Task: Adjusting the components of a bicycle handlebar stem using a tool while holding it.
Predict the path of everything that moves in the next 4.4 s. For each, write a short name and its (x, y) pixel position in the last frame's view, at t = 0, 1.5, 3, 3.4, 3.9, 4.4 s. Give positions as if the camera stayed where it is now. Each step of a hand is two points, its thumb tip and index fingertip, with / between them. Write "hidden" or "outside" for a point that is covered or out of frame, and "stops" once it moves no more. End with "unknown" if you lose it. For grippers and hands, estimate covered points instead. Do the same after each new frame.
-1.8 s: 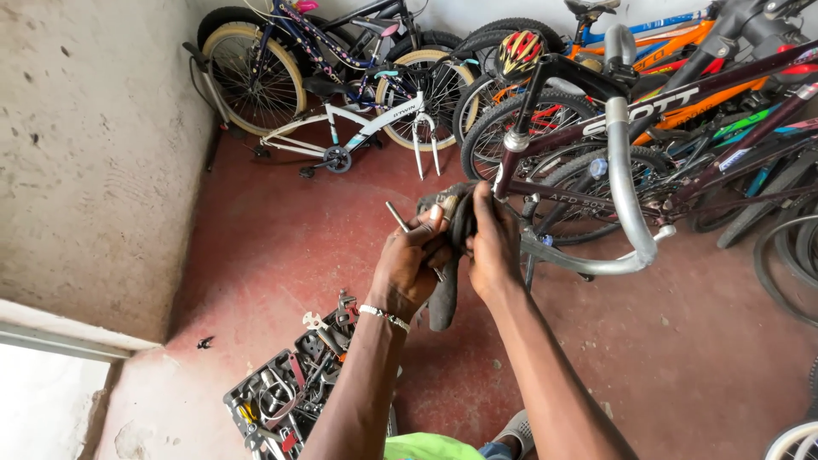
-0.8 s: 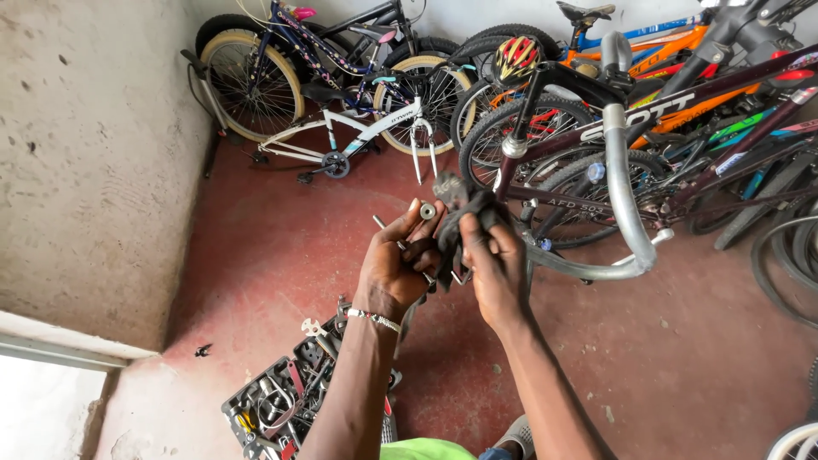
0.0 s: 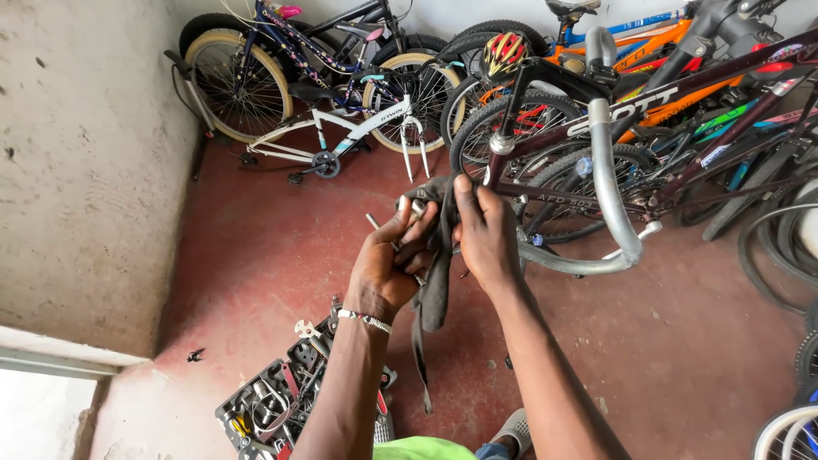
dark grey rag: (440, 249) (416, 286) (435, 280) stops
long steel bolt: (394, 247) (376, 231) (395, 225) (402, 229) (395, 227) (406, 221)
left hand: (408, 203)/(423, 209) (402, 205)/(414, 203) (424, 196)/(432, 188) (443, 198)/(442, 189) (441, 198)/(437, 197) (455, 195)/(452, 191)
right hand: (460, 181)/(459, 221) (410, 237)/(411, 231) (432, 214)/(442, 210) (442, 215)/(455, 218) (444, 215)/(446, 215) (449, 211)/(455, 220)

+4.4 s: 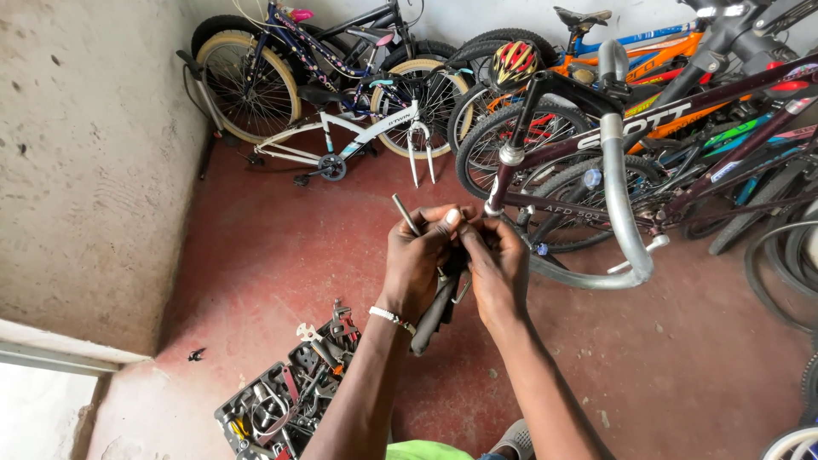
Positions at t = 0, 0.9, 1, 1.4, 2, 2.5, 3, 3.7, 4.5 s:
dark grey rag: (441, 291) (433, 281) (431, 281) (421, 277) (438, 279) (433, 275) (434, 285) (429, 315) (428, 299)
long steel bolt: (417, 233) (419, 226) (413, 228) (393, 225) (395, 235) (409, 235) (414, 237) (413, 240) (408, 231)
silver Allen key: (461, 293) (463, 284) (458, 290) (469, 295) (464, 287) (459, 280) (457, 294) (454, 310) (464, 311)
left hand: (467, 209)/(464, 203) (463, 230)/(461, 227) (452, 223)/(452, 223) (430, 220)/(430, 222) (408, 213)/(418, 199) (425, 214)/(429, 196) (436, 220)/(439, 202) (447, 228)/(450, 214) (447, 215)/(450, 209)
right hand: (460, 223)/(465, 232) (458, 211)/(457, 211) (461, 212)/(460, 213) (462, 229)/(457, 230) (449, 221)/(441, 209) (437, 224)/(443, 214) (445, 224)/(448, 221) (447, 236)/(449, 258) (439, 227)/(451, 267)

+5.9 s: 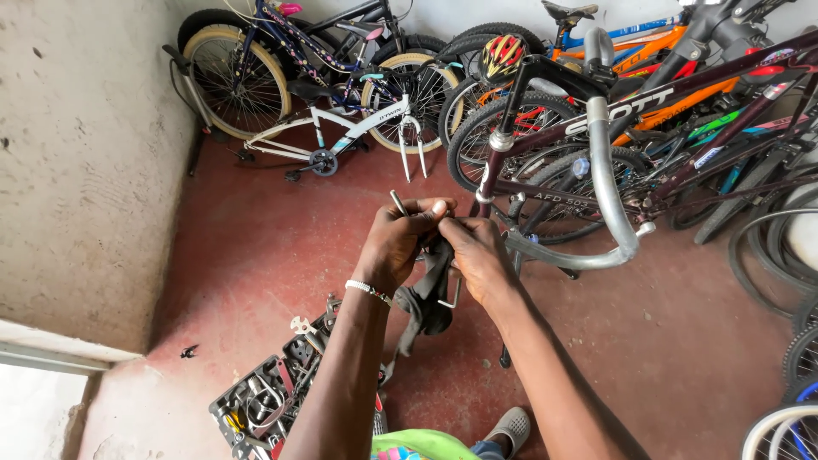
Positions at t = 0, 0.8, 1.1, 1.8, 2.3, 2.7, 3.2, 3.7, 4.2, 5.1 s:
dark grey rag: (428, 291) (425, 261) (431, 255) (424, 258) (427, 258) (414, 276) (409, 282) (425, 281) (429, 262) (437, 276)
long steel bolt: (405, 215) (407, 240) (411, 243) (397, 234) (390, 223) (388, 210) (384, 205) (394, 199) (407, 189) (406, 197)
silver Allen key: (454, 294) (447, 271) (453, 274) (451, 289) hidden hidden hidden hidden hidden hidden
left hand: (454, 204)/(454, 202) (421, 203)/(428, 220) (430, 205)/(435, 223) (411, 202)/(411, 213) (412, 193)/(419, 198) (415, 189)/(428, 181) (409, 186)/(421, 184) (420, 175)/(435, 174) (427, 165)/(445, 165) (422, 177)/(439, 174)
right hand: (429, 216)/(430, 233) (445, 229)/(442, 190) (432, 216)/(447, 187) (428, 228)/(431, 233) (439, 215)/(444, 211) (426, 221)/(426, 215) (417, 211)/(416, 200) (423, 206)/(424, 197) (436, 198)/(441, 195) (439, 209)/(439, 205)

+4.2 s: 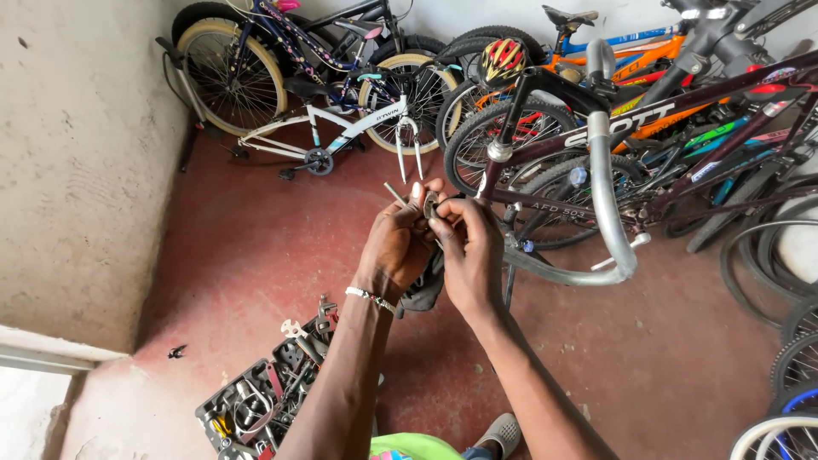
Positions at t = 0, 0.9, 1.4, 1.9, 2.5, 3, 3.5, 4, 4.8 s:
dark grey rag: (424, 284) (432, 298) (431, 308) (436, 317) (433, 315) (431, 326) (428, 324) (430, 314) (422, 315)
long steel bolt: (404, 206) (403, 213) (411, 215) (415, 218) (413, 224) (415, 227) (412, 214) (412, 230) (404, 227)
round metal stem cap: (431, 204) (428, 213) (436, 216) (440, 220) (437, 228) (440, 230) (437, 221) (430, 228) (430, 228)
left hand: (426, 183)/(444, 182) (420, 194)/(438, 191) (429, 201)/(444, 199) (436, 198)/(452, 200) (427, 206)/(444, 208) (431, 210)/(446, 213) (424, 203)/(442, 199) (415, 214)/(431, 209) (427, 203)/(425, 228)
right hand: (434, 218)/(439, 214) (437, 229)/(436, 224) (441, 224)/(443, 215) (450, 226)/(446, 219) (449, 244)/(443, 242) (446, 248)/(442, 237) (443, 240)/(434, 223) (454, 243)/(450, 233) (443, 243)/(433, 237)

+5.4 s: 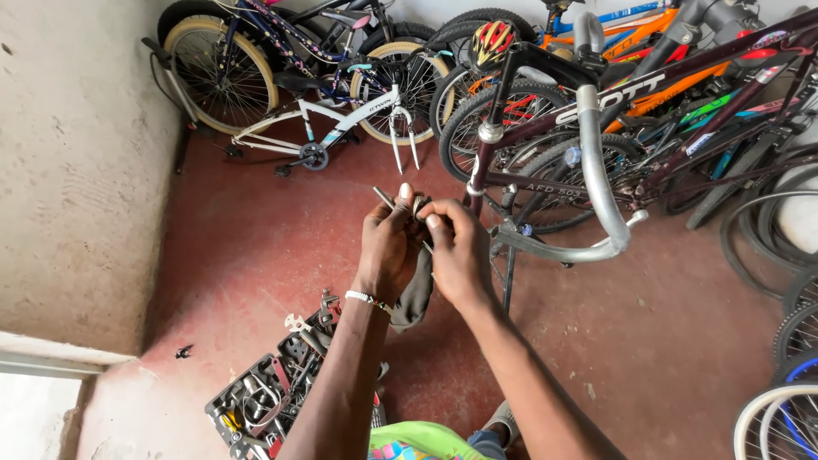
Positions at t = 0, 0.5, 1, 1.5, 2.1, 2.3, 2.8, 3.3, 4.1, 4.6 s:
dark grey rag: (415, 287) (444, 263) (434, 239) (421, 252) (428, 269) (425, 286) (422, 251) (411, 272) (419, 257) (427, 267)
long steel bolt: (403, 220) (419, 232) (412, 218) (406, 219) (383, 222) (392, 223) (396, 204) (390, 205) (383, 206) (380, 231)
silver Allen key: hidden (449, 267) (456, 303) (447, 304) (436, 298) (439, 294) (422, 282) (409, 283) (449, 294) hidden
round metal stem cap: (419, 204) (429, 224) (420, 211) (415, 212) (393, 209) (403, 209) hidden hidden hidden hidden
small cylindrical metal nut: hidden hidden hidden hidden hidden hidden hidden (423, 198) (424, 225) hidden
left hand: (408, 186)/(419, 198) (429, 202)/(449, 208) (422, 189)/(429, 194) (419, 190)/(426, 197) (384, 185)/(401, 186) (395, 190)/(411, 186) (415, 184)/(423, 188) (413, 174)/(431, 170) (409, 194)/(406, 217) (410, 181)/(420, 207)
right hand: (432, 217)/(421, 215) (472, 192)/(467, 182) (438, 228)/(443, 230) (427, 233)/(429, 238) (455, 221)/(454, 242) (407, 221)/(413, 237) (412, 216)/(418, 220) (424, 198)/(423, 208) (428, 229)/(426, 227) (432, 207)/(434, 201)

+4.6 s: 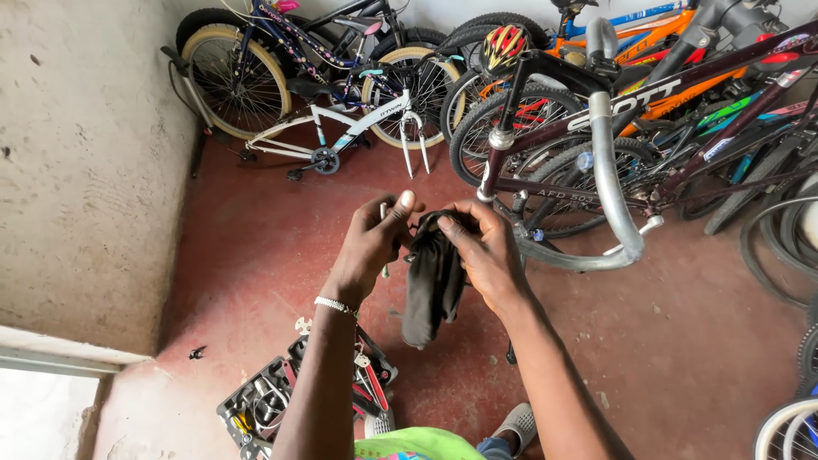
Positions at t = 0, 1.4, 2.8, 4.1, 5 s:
dark grey rag: (432, 275) (439, 281) (434, 272) (438, 290) (439, 264)
long steel bolt: (385, 239) (424, 242) (402, 252) (422, 253) (429, 257)
left hand: (415, 189)/(425, 214) (451, 212)/(451, 221) (411, 214)/(424, 240) (430, 226)/(440, 215) (439, 222)/(448, 205)
right hand: (437, 214)/(439, 209) (471, 197)/(461, 213) (464, 224)/(456, 235) (443, 230)/(457, 229) (450, 234)/(463, 219)

